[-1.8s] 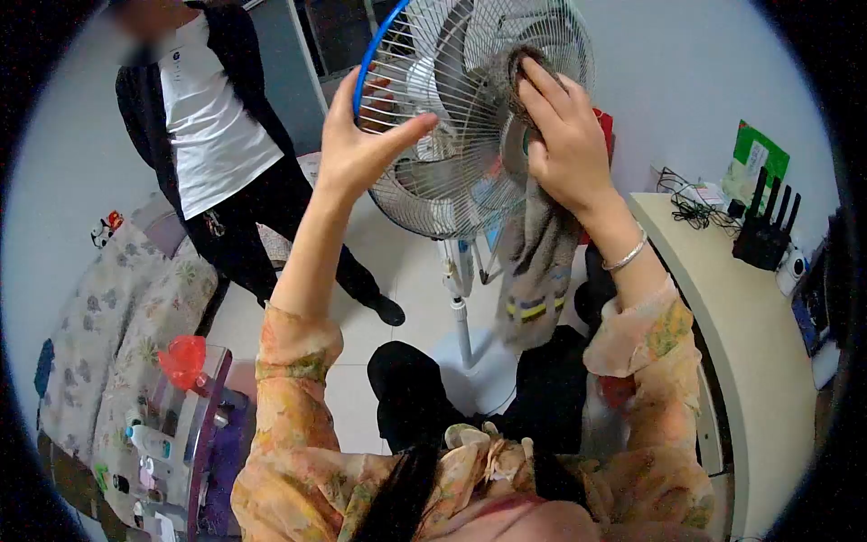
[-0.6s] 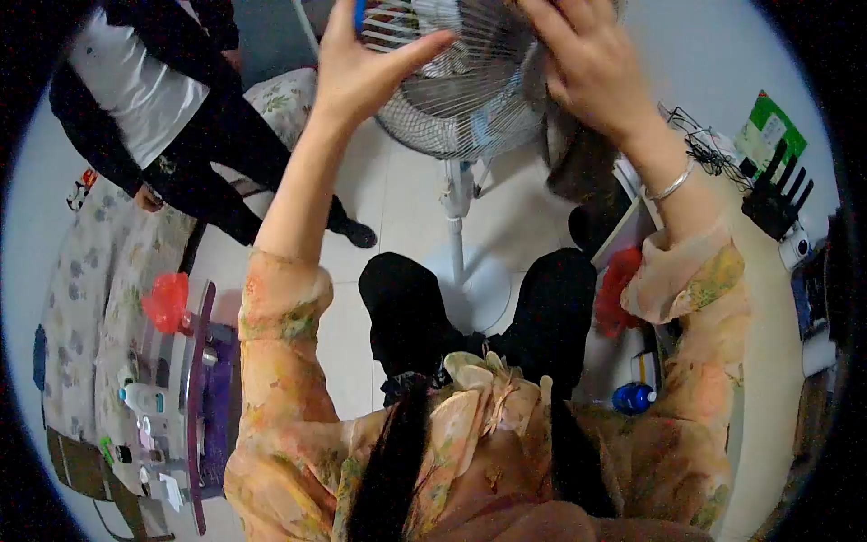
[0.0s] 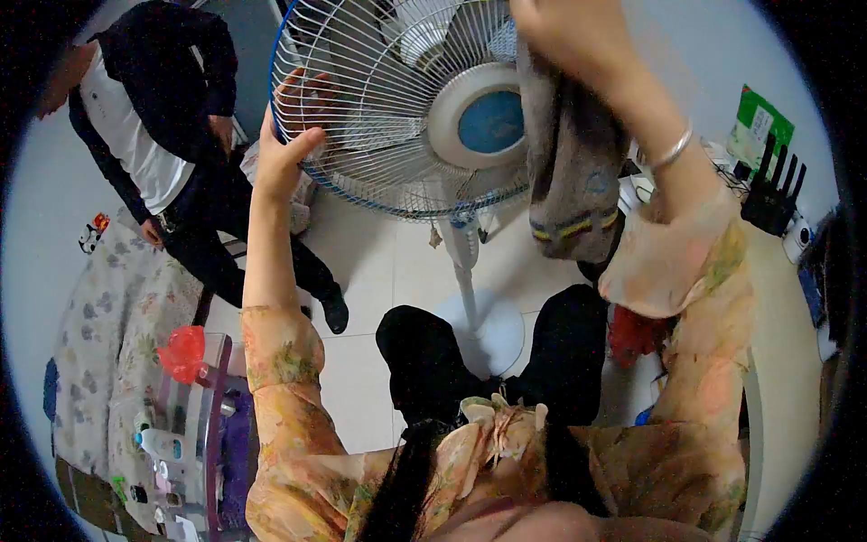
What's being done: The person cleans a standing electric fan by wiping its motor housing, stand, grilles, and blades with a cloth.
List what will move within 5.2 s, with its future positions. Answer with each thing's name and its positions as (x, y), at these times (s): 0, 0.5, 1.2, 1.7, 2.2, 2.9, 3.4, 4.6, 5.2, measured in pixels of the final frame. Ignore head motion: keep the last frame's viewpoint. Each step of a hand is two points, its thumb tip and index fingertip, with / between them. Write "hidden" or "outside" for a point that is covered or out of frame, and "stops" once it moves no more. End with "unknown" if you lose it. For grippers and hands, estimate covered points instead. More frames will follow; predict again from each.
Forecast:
white and blue standing fan: (447, 102) (455, 101) (438, 110) (425, 110) (432, 111) (434, 97) (451, 99) (435, 90) (421, 94)
gray towel with yellow stripe: (572, 156) (581, 140) (608, 160) (576, 207) (518, 251) (560, 234) (585, 212) (496, 187) (526, 161)
red plastic bag: (182, 354) (182, 354) (182, 354) (182, 354) (182, 354) (208, 18) (187, 187) (143, 219) (143, 219)
left hand: (320, 128)/(303, 77) (312, 127)/(305, 90) (292, 134)/(293, 93) (280, 139)/(274, 106) (278, 152)/(271, 94) (199, 3)/outside (215, 220)/(210, 211) outside outside
right hand: outside outside (625, 106)/(642, 69) (607, 153)/(634, 124) (528, 219)/(543, 186) (591, 196)/(625, 169) (589, 204)/(619, 172) (502, 131)/(494, 96) (534, 151)/(541, 117)

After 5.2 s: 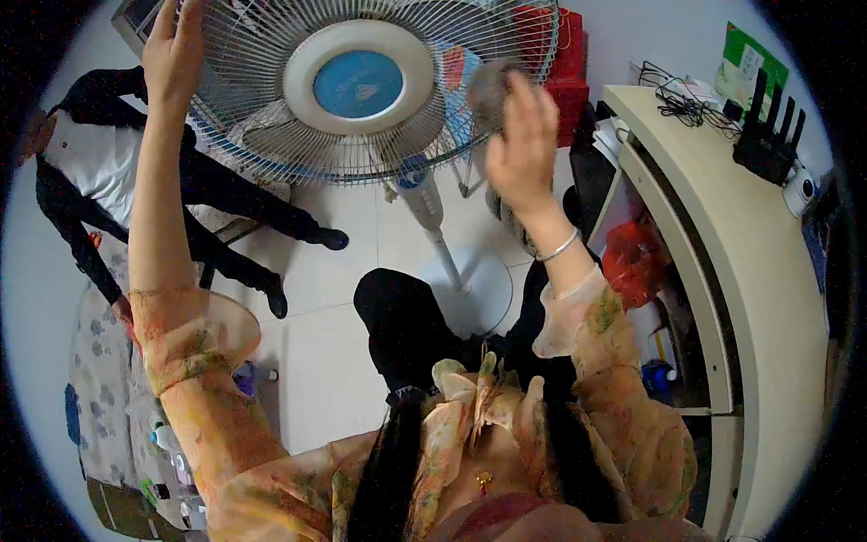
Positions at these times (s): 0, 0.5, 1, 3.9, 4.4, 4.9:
white and blue standing fan: (368, 81) (355, 97) (383, 105) hidden hidden (393, 78)
gray towel with yellow stripe: (493, 135) (494, 174) (487, 221) hidden hidden (404, 239)
left hand: (185, 1)/outside (157, 29)/(162, 11) (178, 13)/(187, 3) unknown
right hand: (501, 123)/(504, 87) (499, 147)/(542, 114) (502, 172)/(524, 141) unknown

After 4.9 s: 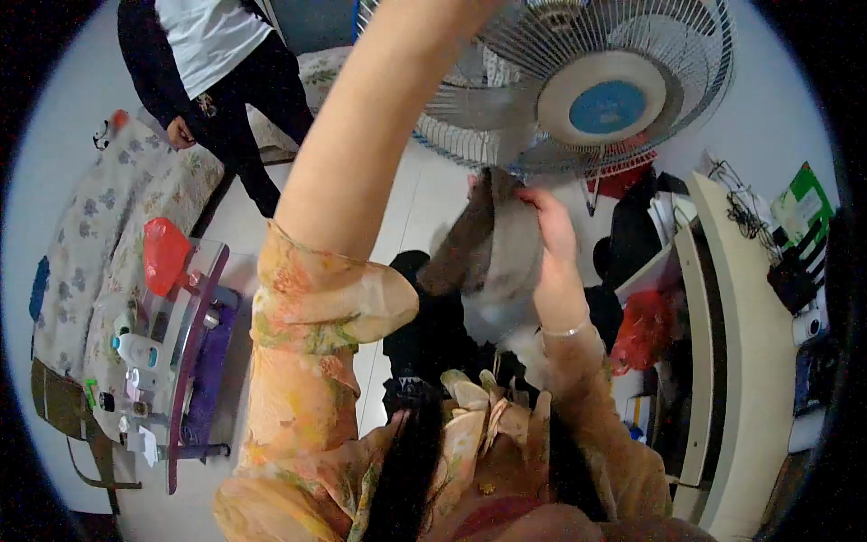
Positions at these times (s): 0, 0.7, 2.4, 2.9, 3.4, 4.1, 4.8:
white and blue standing fan: (562, 88) (524, 72) (401, 66) (393, 38) (405, 15) (413, 19) (408, 24)
gray towel with yellow stripe: (490, 244) (633, 252) (489, 68) (439, 92) (438, 24) (466, 34) (479, 30)
right hand: (518, 186)/(488, 174) (681, 206)/(685, 182) unknown

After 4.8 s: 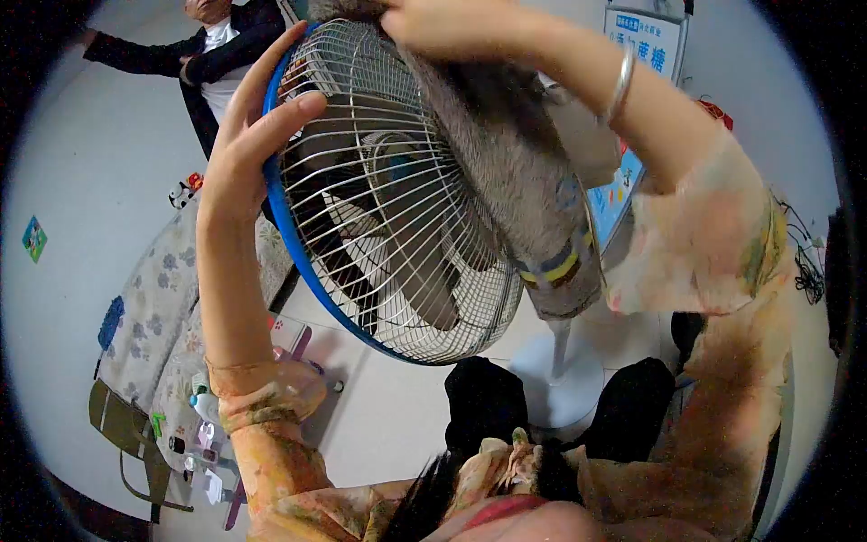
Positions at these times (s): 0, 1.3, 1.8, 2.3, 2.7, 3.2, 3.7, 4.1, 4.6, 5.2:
white and blue standing fan: (427, 196) (412, 207) (417, 203) (419, 231) (422, 197) (451, 170) (442, 187) (433, 185) (401, 190) (430, 160)
gray towel with yellow stripe: (512, 163) (477, 180) (475, 177) (454, 219) (497, 276) (435, 311) (507, 280) (531, 308) (566, 317) (570, 322)
left hand: (319, 98)/(309, 36) (300, 108)/(297, 54) (304, 92)/(287, 54) (300, 76)/(297, 38) (301, 71)/(300, 34) (304, 74)/(311, 44) (278, 89)/(292, 50) (269, 100)/(269, 65) (184, 160)/(169, 138) (266, 193)/(262, 159)
right hand: (394, 10)/(365, 4) (428, 99)/(415, 90) (387, 68)/(373, 60) (374, 124)/(362, 111) (508, 318)/(487, 300) (439, 349)/(435, 305) (505, 268)/(518, 234) (538, 315)/(534, 290) (580, 294)/(572, 297) (564, 297)/(557, 293)

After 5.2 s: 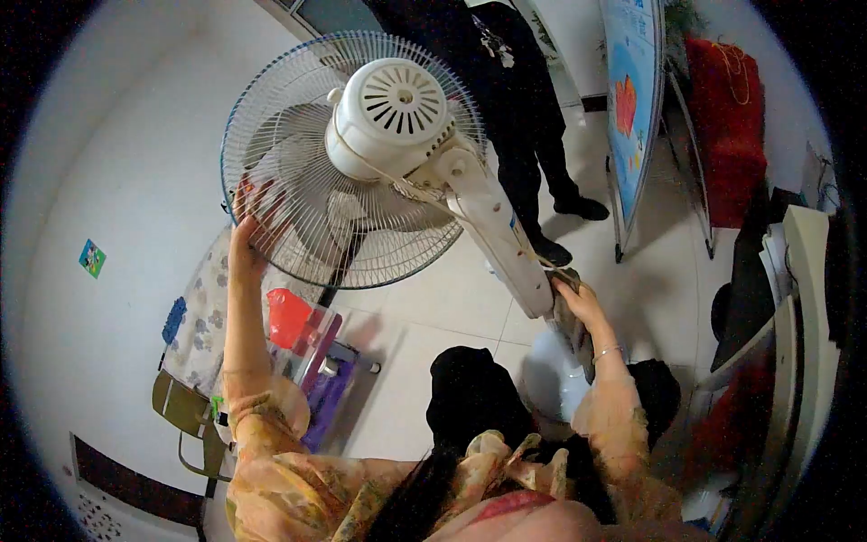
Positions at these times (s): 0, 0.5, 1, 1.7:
white and blue standing fan: (379, 163) (388, 139) (422, 126) (429, 123)
gray towel with yellow stripe: (566, 309) (557, 330) (538, 354) (518, 118)
left hand: (246, 216)/(248, 187) (254, 165)/(294, 148) (292, 134)/(329, 121) (347, 185)/(359, 174)
right hand: (557, 282)/(555, 277) (545, 322)/(553, 315) (532, 369)/(541, 344) (495, 121)/(492, 96)

